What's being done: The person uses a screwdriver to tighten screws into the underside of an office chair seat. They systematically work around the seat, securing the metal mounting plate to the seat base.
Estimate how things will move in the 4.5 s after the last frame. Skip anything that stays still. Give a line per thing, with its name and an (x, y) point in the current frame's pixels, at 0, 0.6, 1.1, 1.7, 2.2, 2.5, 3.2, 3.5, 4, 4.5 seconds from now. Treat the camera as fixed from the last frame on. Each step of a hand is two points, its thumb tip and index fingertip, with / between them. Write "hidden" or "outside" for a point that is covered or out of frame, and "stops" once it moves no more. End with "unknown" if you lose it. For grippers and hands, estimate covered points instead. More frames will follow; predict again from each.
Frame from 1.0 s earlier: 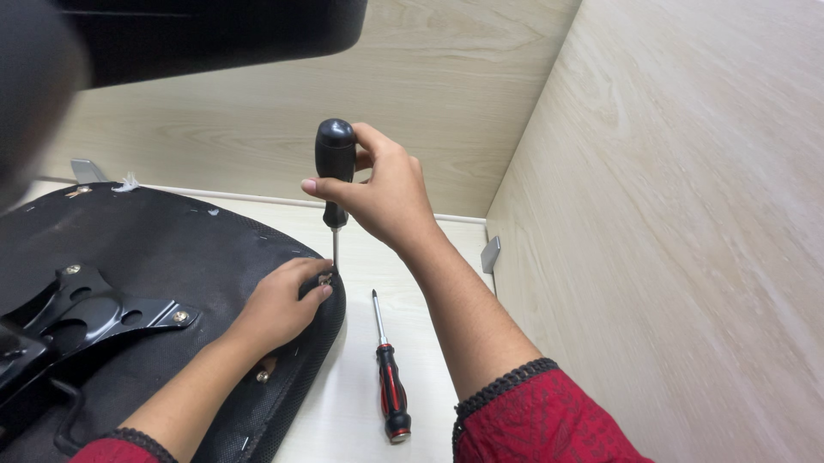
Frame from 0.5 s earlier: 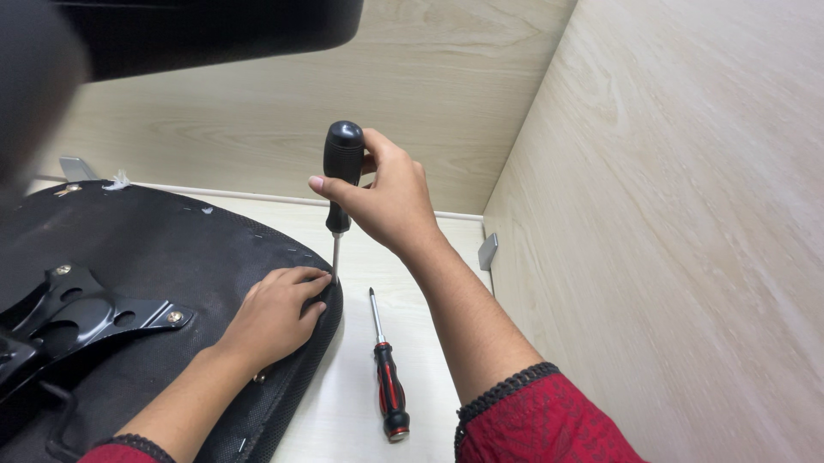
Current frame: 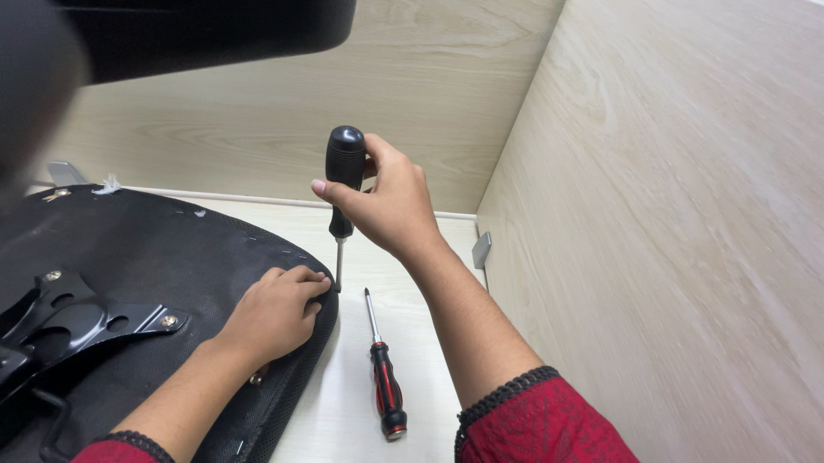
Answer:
black-handled screwdriver: (342, 195) (354, 205) (362, 213) (362, 258) (346, 330) (334, 343) (307, 353) (311, 351) (275, 369) (244, 387)
left hand: (315, 307)/(327, 286) (317, 306)/(325, 282) (320, 320)/(322, 285) (291, 376)/(285, 341) (144, 431)/(127, 395) (112, 450)/(55, 414) (129, 459)/(94, 395) (121, 457)/(93, 396) outside/(9, 462) outside
right hand: (316, 186)/(341, 159) (329, 195)/(352, 170) (339, 200)/(363, 177) (334, 246)/(367, 213) (312, 325)/(351, 277) (303, 338)/(340, 300) (273, 343)/(319, 302) (279, 343)/(320, 306) (238, 357)/(286, 311) (208, 379)/(255, 332)

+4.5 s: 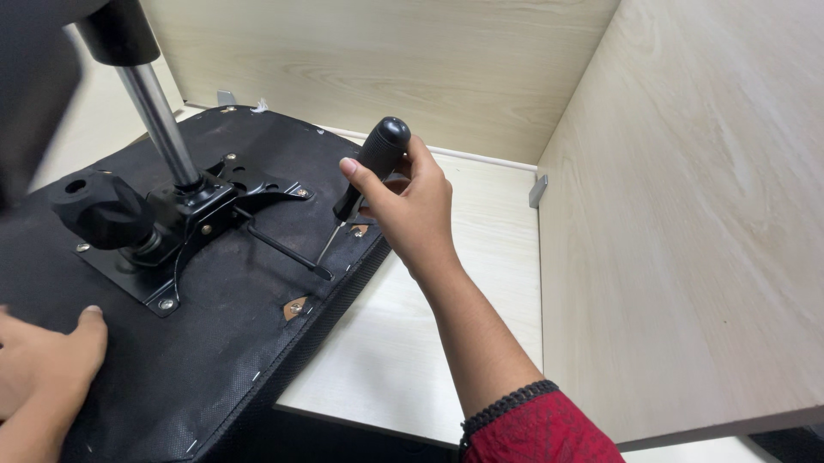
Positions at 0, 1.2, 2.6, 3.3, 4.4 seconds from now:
black-handled screwdriver: (362, 181) (375, 182) (386, 174) (412, 181) (398, 159)
left hand: (90, 315)/outside (128, 320)/(58, 335) (240, 322)/(179, 272) (337, 323)/(328, 249) (279, 265)/(285, 261)
right hand: (346, 161)/(370, 153) (354, 165)/(386, 149) (355, 156)/(398, 121) (385, 163)/(421, 132) (386, 118)/(409, 113)

